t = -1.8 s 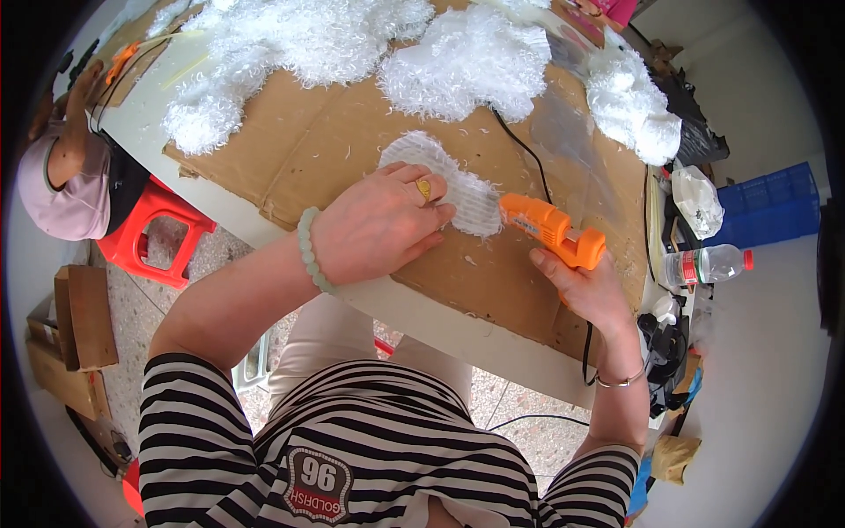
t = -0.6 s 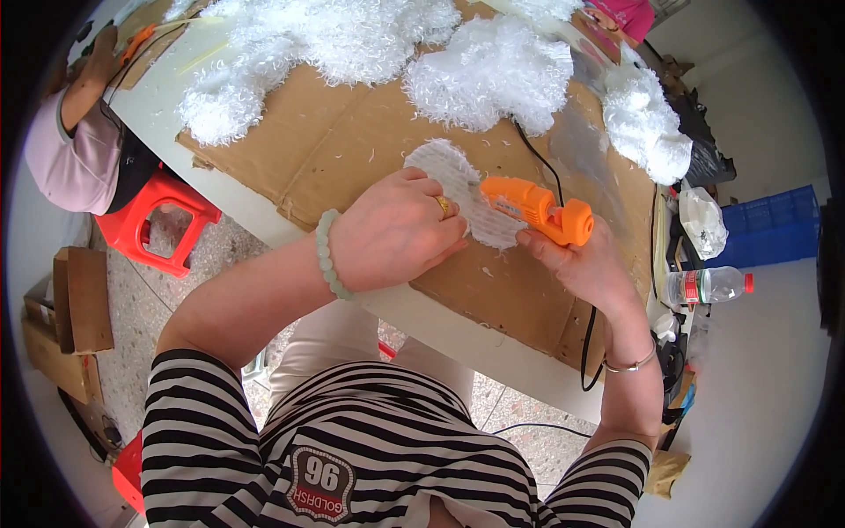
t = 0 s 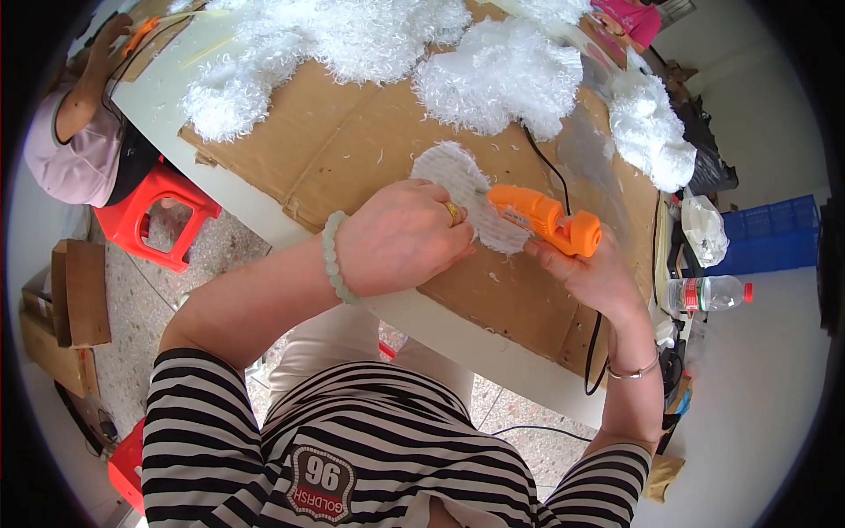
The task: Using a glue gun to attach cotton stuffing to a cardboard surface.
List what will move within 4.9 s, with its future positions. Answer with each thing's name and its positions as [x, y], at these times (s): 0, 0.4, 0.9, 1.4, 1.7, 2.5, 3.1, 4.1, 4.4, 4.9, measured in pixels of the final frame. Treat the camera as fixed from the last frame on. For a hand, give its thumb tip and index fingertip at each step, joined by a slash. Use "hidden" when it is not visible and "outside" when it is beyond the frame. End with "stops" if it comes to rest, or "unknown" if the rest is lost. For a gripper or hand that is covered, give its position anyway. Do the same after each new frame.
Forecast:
orange hot glue gun: [545, 219] [533, 202] [530, 182] [534, 193] [539, 198] [527, 178] [517, 177] [524, 181] [535, 182] [523, 179]
left hand: [451, 253]/[454, 234] [452, 253]/[450, 237] [452, 258]/[450, 241] [450, 256]/[449, 240] [452, 255]/[448, 240] [449, 256]/[448, 243] [442, 263]/[456, 242] [441, 270]/[457, 250] stops
right hand: [536, 250]/[545, 233] [522, 234]/[534, 217] [516, 217]/[527, 202] [520, 223]/[530, 214] [527, 228]/[537, 215] [512, 209]/[518, 195] [500, 209]/[508, 196] [515, 212]/[534, 210] [528, 214]/[542, 210] [513, 214]/[526, 208]

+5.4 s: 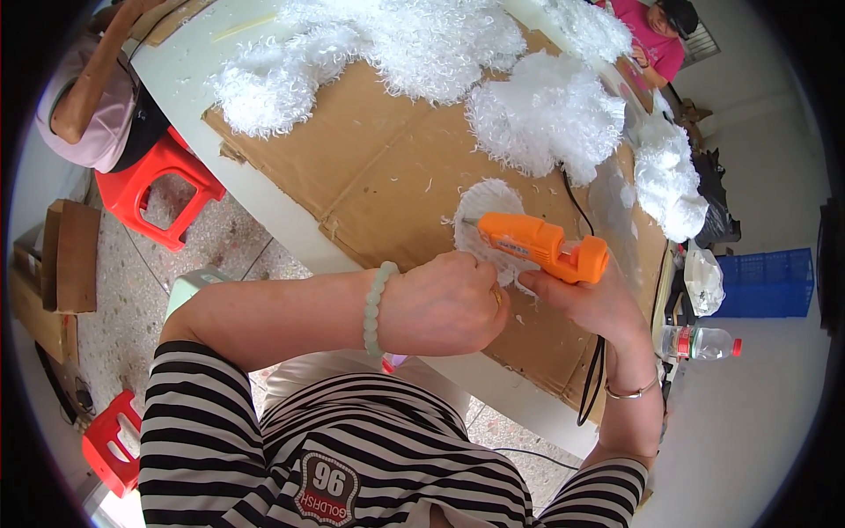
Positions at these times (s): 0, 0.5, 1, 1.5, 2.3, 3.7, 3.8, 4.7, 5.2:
orange hot glue gun: [544, 247] [545, 253] [547, 250] [552, 234] [558, 232] [612, 268] [605, 267] [595, 265] [597, 265]
flat white fuzzy fabric piece: [502, 235] [501, 234] [503, 235] [503, 237] [505, 237] [515, 242] [518, 243] [499, 242] [513, 242]
left hand: [459, 313]/[487, 294] [459, 314]/[484, 292] [456, 312]/[480, 292] [459, 311]/[480, 291] [456, 311]/[480, 291] [467, 289]/[476, 283] [471, 286]/[477, 283] [511, 191]/[525, 186] [451, 279]/[474, 272]
right hand: [531, 280]/[538, 268] [536, 286]/[548, 275] [536, 285]/[553, 278] [538, 265]/[550, 259] [544, 265]/[559, 261] [598, 265]/[582, 253] [591, 265]/[576, 251] [582, 260]/[568, 247] [583, 262]/[568, 251]

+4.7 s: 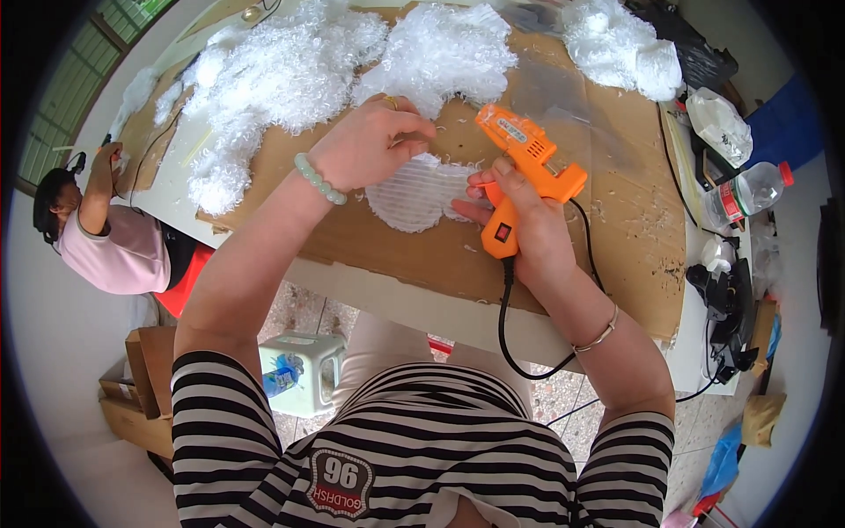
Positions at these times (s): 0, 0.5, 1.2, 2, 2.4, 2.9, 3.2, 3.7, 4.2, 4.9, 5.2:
orange hot glue gun: [528, 161] [529, 161] [527, 159] [523, 159] [526, 160] [545, 154] [540, 154] [539, 156] [548, 157] stops
flat white fuzzy fabric piece: [422, 193] [422, 185] [425, 184] [422, 187] [427, 191] [428, 193] [430, 192] [427, 194] [442, 194] stops
left hand: [418, 146]/[428, 134] [393, 244]/[405, 228] [393, 247]/[405, 224] [381, 148]/[404, 135] [396, 160]/[421, 158] [396, 179]/[417, 166] [394, 179]/[425, 173] [419, 153]/[452, 142] [426, 183]/[464, 171] [435, 191]/[463, 186] [438, 172]/[475, 156]
right hand: [503, 164]/[492, 161] [505, 165]/[492, 164] [501, 169]/[487, 171] [498, 171]/[486, 170] [501, 172]/[490, 175] [520, 165]/[508, 165] [515, 168]/[504, 165] [514, 169]/[501, 162] [521, 167]/[509, 160] stops

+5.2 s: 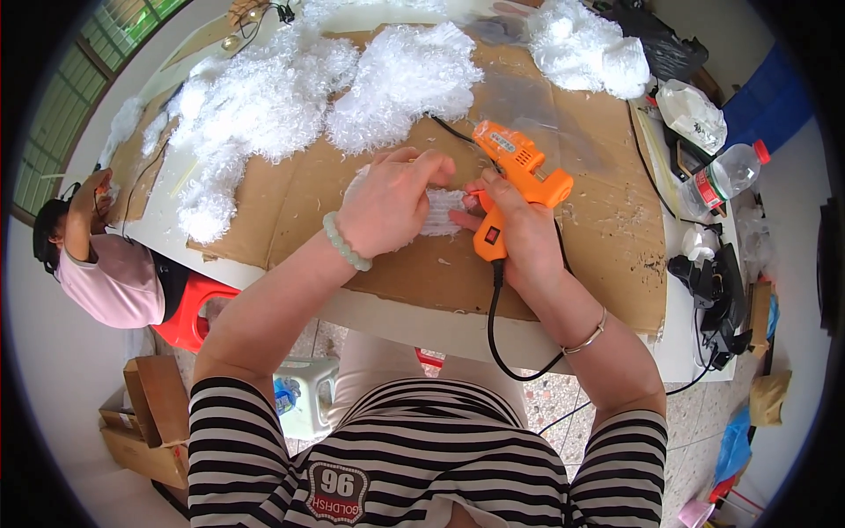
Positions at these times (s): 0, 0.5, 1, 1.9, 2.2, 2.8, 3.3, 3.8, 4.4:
orange hot glue gun: [520, 165] [517, 164] [518, 169] [509, 168] [506, 169] stops
flat white fuzzy fabric piece: [415, 210] [404, 207] stops
left hand: [410, 190]/[444, 171] [417, 205]/[445, 180] [310, 201]/[313, 182] [370, 171]/[385, 148] [330, 165]/[340, 143] [343, 186]/[363, 158] [325, 187]/[336, 156] [357, 204]/[361, 166] [349, 221]/[350, 215]
right hand: [492, 174]/[483, 169] [494, 170]/[483, 169] [493, 174]/[482, 179] [482, 185]/[474, 182] [477, 186]/[472, 183] [475, 186]/[471, 183] [468, 185]/[465, 184] stops

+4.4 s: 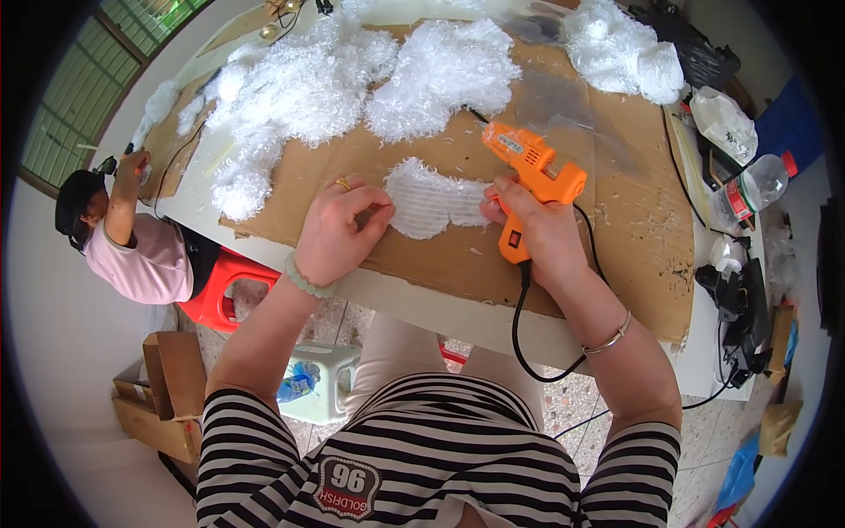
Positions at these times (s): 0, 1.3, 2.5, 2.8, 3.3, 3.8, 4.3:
orange hot glue gun: [533, 165] [529, 164] [461, 203] [456, 202] [462, 205] [470, 212] [488, 219]
left hand: [382, 208]/[383, 201] [378, 171]/[412, 157] [374, 209]/[377, 203] [375, 208]/[378, 206] stops
right hand: [502, 179]/[500, 177] [501, 180]/[498, 178] [448, 225]/[452, 221] [443, 227]/[449, 223] [447, 232]/[454, 228] [458, 242]/[464, 233] [478, 251]/[483, 244]

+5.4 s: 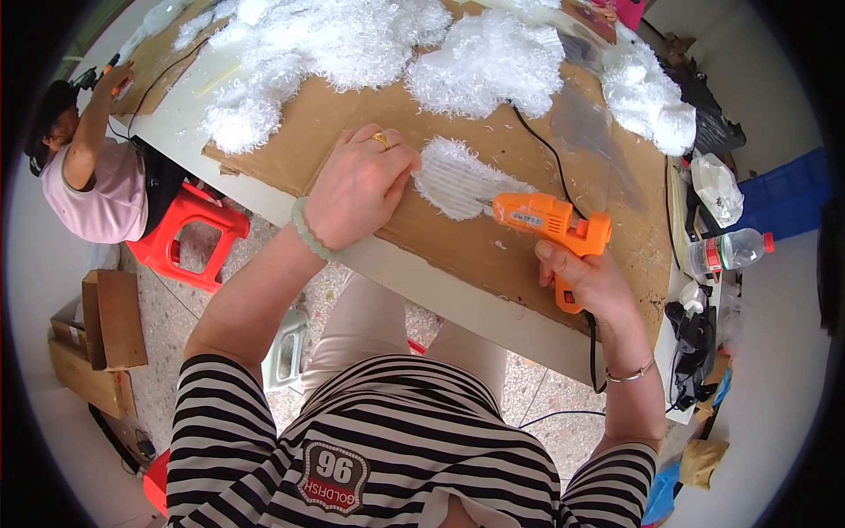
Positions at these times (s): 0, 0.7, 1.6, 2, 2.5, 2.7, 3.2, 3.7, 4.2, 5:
orange hot glue gun: [552, 224] [543, 227] [553, 219] [545, 219] [544, 218] [541, 218] [538, 221] [542, 218] [528, 226] [524, 224]
left hand: [402, 172]/[410, 165] [435, 224]/[441, 216] [436, 220]/[439, 215] [435, 222]/[438, 215] [436, 221]/[440, 216] [435, 222]/[441, 216] [434, 223]/[440, 215] [434, 222]/[440, 214] [431, 220]/[437, 215] [427, 216]/[437, 212]
right hand: [544, 246]/[538, 243] [525, 256]/[526, 236] [538, 243]/[539, 239] [530, 243]/[533, 237] [528, 241]/[529, 235] [525, 245]/[527, 231] [521, 253]/[526, 237] [525, 246]/[530, 230] [514, 257]/[521, 242] [514, 253]/[515, 238]

